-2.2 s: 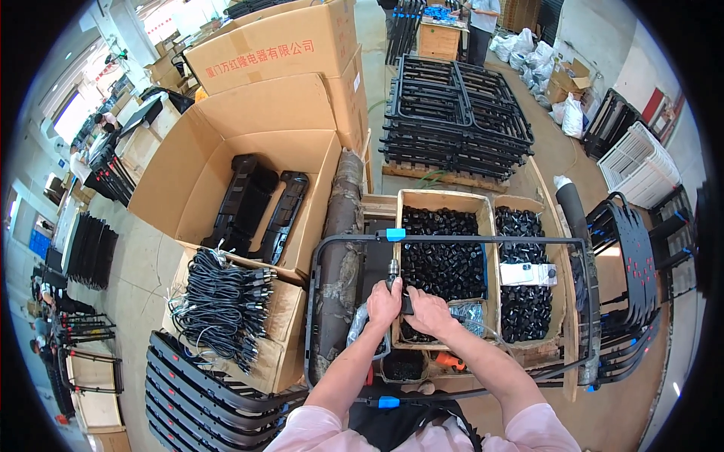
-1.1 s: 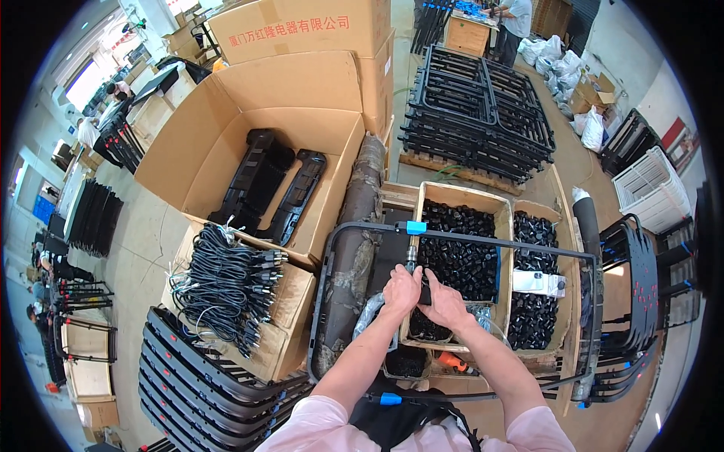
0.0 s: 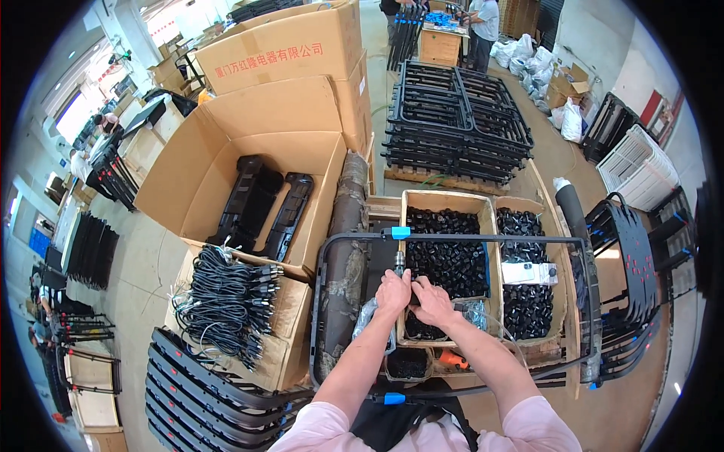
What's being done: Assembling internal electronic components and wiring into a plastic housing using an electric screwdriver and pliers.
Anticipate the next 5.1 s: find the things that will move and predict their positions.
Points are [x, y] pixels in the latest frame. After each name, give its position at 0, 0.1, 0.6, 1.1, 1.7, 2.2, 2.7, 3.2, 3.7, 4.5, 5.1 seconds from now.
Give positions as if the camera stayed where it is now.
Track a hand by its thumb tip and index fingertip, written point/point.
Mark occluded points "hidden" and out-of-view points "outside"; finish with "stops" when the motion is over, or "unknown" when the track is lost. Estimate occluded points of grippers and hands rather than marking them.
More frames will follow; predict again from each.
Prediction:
black pneumatic drill: [403, 280] [402, 279] [401, 287] [408, 390] [379, 423] [376, 415] [376, 412] [376, 413] [374, 415] [388, 420] [389, 416]
left hand: [408, 271]/[392, 278] [408, 271]/[391, 279] [407, 280]/[389, 286] [416, 383]/[403, 380] [379, 417]/[373, 420] [379, 410]/[368, 410] [380, 406]/[367, 403] [379, 405]/[370, 403] [378, 409]/[372, 408] [391, 412]/[384, 413] [394, 407]/[382, 408]
right hand: [413, 307]/[414, 289] [413, 308]/[413, 289] [412, 317]/[413, 297] [418, 420]/[423, 394] [389, 445]/[392, 425] [385, 441]/[391, 421] [385, 438]/[393, 413] [388, 438]/[388, 425] [383, 441]/[387, 428] [400, 445]/[405, 424] [399, 441]/[408, 417]

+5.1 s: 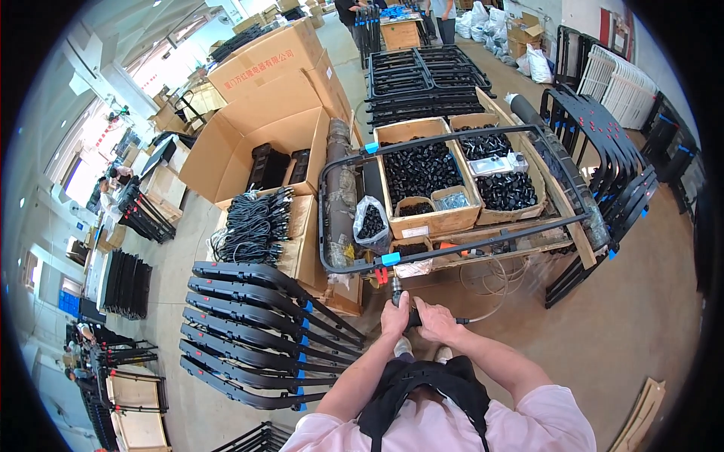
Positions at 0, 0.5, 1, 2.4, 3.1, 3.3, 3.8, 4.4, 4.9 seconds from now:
black pneumatic drill: [407, 312] [407, 307] [407, 310] [513, 275] [530, 246] [543, 222] stops
black metal tube frame with blue clips: [436, 137] [436, 137] [436, 137] [436, 137] [436, 137] [436, 137] [449, 147] [451, 149] [467, 138]
black threaded foot knob: hidden hidden hidden hidden hidden [493, 193] [520, 129] [529, 128] [528, 131]
black threaded foot knob: hidden hidden hidden hidden hidden hidden hidden [518, 199] [580, 217]
left hand: [406, 292]/[399, 305] [405, 288]/[395, 299] [404, 288]/[393, 297] [487, 250]/[486, 250] [500, 220]/[494, 216] [498, 193]/[496, 191] [524, 132]/[522, 128] [527, 130]/[532, 126] [530, 132]/[532, 129]
right hand: [419, 329]/[420, 298] [418, 324]/[418, 288] [416, 326]/[413, 307] [509, 288]/[522, 274] [532, 260]/[535, 254] [542, 241]/[542, 248] [508, 210]/[506, 207] [514, 205]/[514, 201] [578, 220]/[581, 214]

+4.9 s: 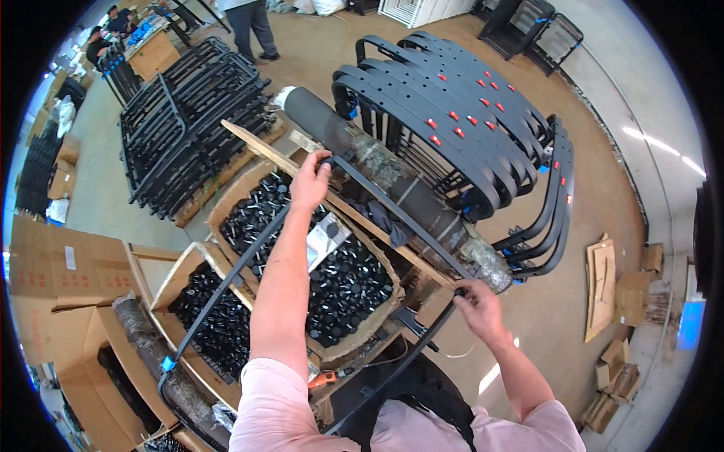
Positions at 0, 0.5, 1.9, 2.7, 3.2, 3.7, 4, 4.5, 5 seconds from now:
black metal tube frame with blue clips: [240, 266] [234, 271] [231, 279] stops
black threaded foot knob: [460, 293] [472, 291] stops
right hand: [458, 302]/[460, 287] [475, 302]/[472, 288] [467, 295]/[476, 288] [469, 292]/[480, 284] [468, 295]/[484, 286] [468, 296]/[478, 285] [472, 297]/[485, 285] [467, 292]/[478, 280] [469, 296]/[484, 285]

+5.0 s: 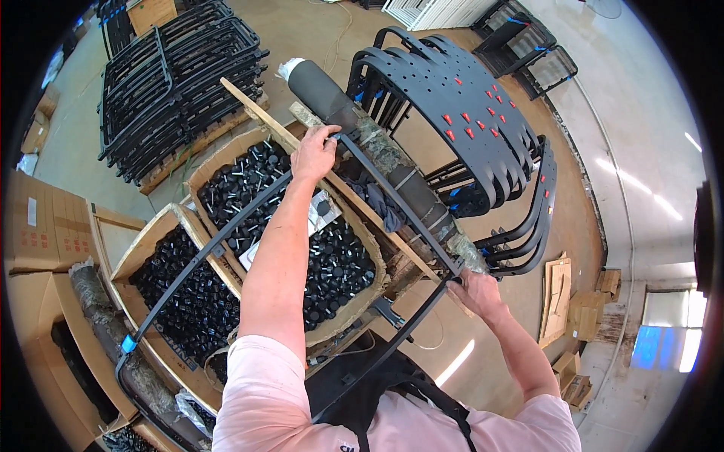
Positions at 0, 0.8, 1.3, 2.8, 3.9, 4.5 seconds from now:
black metal tube frame with blue clips: [207, 249] [207, 248] [209, 246] [206, 249] [213, 235] [212, 240]
left hand: [336, 141]/[334, 131] [337, 142]/[333, 129] [336, 141]/[335, 128] [346, 156]/[336, 138] [396, 349]/[386, 338] [398, 348]/[389, 336]
right hand: [452, 289]/[466, 279] [455, 290]/[468, 279] [453, 291]/[464, 280] [450, 291]/[460, 278] [471, 287]/[470, 285] [455, 282]/[461, 274]

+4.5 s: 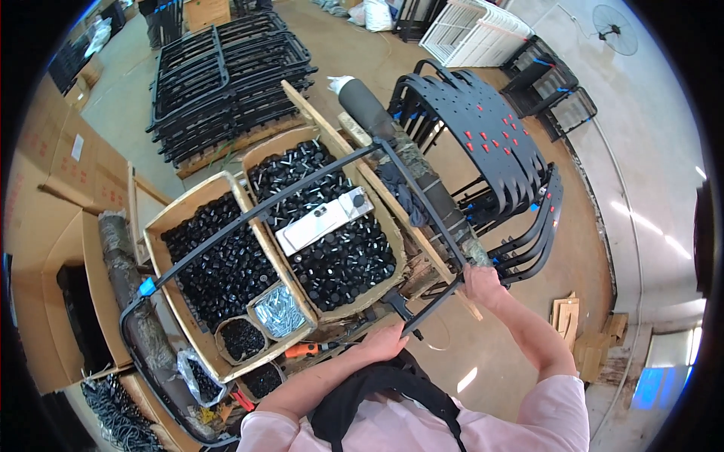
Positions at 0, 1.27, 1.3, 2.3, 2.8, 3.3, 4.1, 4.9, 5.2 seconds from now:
black metal tube frame with blue clips: [253, 212] [238, 224] stops
black threaded foot knob: hidden hidden hidden [295, 163] [266, 176] [240, 215] [242, 203] stops
black threaded foot knob: hidden hidden hidden hidden [310, 213] [317, 308] [315, 368] [334, 371] [329, 372]
left hand: [408, 340]/[401, 329] [335, 370]/[330, 367] [335, 369]/[331, 366] [302, 214]/[300, 216] [318, 218]/[312, 215] [320, 307]/[325, 297] [320, 376]/[313, 359] [360, 386]/[365, 372] [355, 380]/[352, 366]
right hand: [466, 283]/[472, 277] [381, 142]/[383, 139] [377, 142]/[377, 137] [306, 170]/[303, 171] [274, 182]/[262, 174] [250, 215]/[237, 214] [235, 209]/[252, 196] [245, 204]/[244, 203] [234, 208]/[237, 192]

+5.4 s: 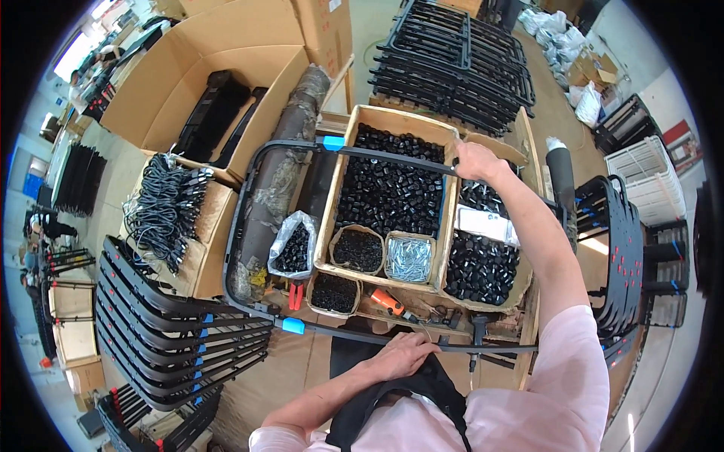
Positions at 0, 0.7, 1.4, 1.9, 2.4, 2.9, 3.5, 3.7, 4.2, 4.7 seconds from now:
black threaded foot knob: [416, 338] [431, 338] [436, 341] [432, 341] [432, 333] [432, 343] hidden hidden hidden hidden
looped black cord: hidden hidden hidden hidden hidden hidden hidden hidden [168, 221] [152, 211]
left hand: [425, 355]/[435, 349] [433, 357]/[438, 348] [437, 359]/[443, 350] [429, 352]/[438, 347] [433, 354]/[440, 336] [429, 353]/[442, 344] [391, 332]/[396, 309] [270, 285]/[258, 271] [167, 223]/[159, 234] [160, 207]/[160, 204]
right hand: [458, 166]/[463, 162] [450, 155]/[464, 155] [472, 162]/[472, 160] [473, 167]/[474, 166] [468, 162]/[467, 160] [464, 164]/[466, 157] [449, 174]/[456, 165] [427, 294]/[430, 284] [445, 344]/[460, 335] [448, 347]/[460, 334]

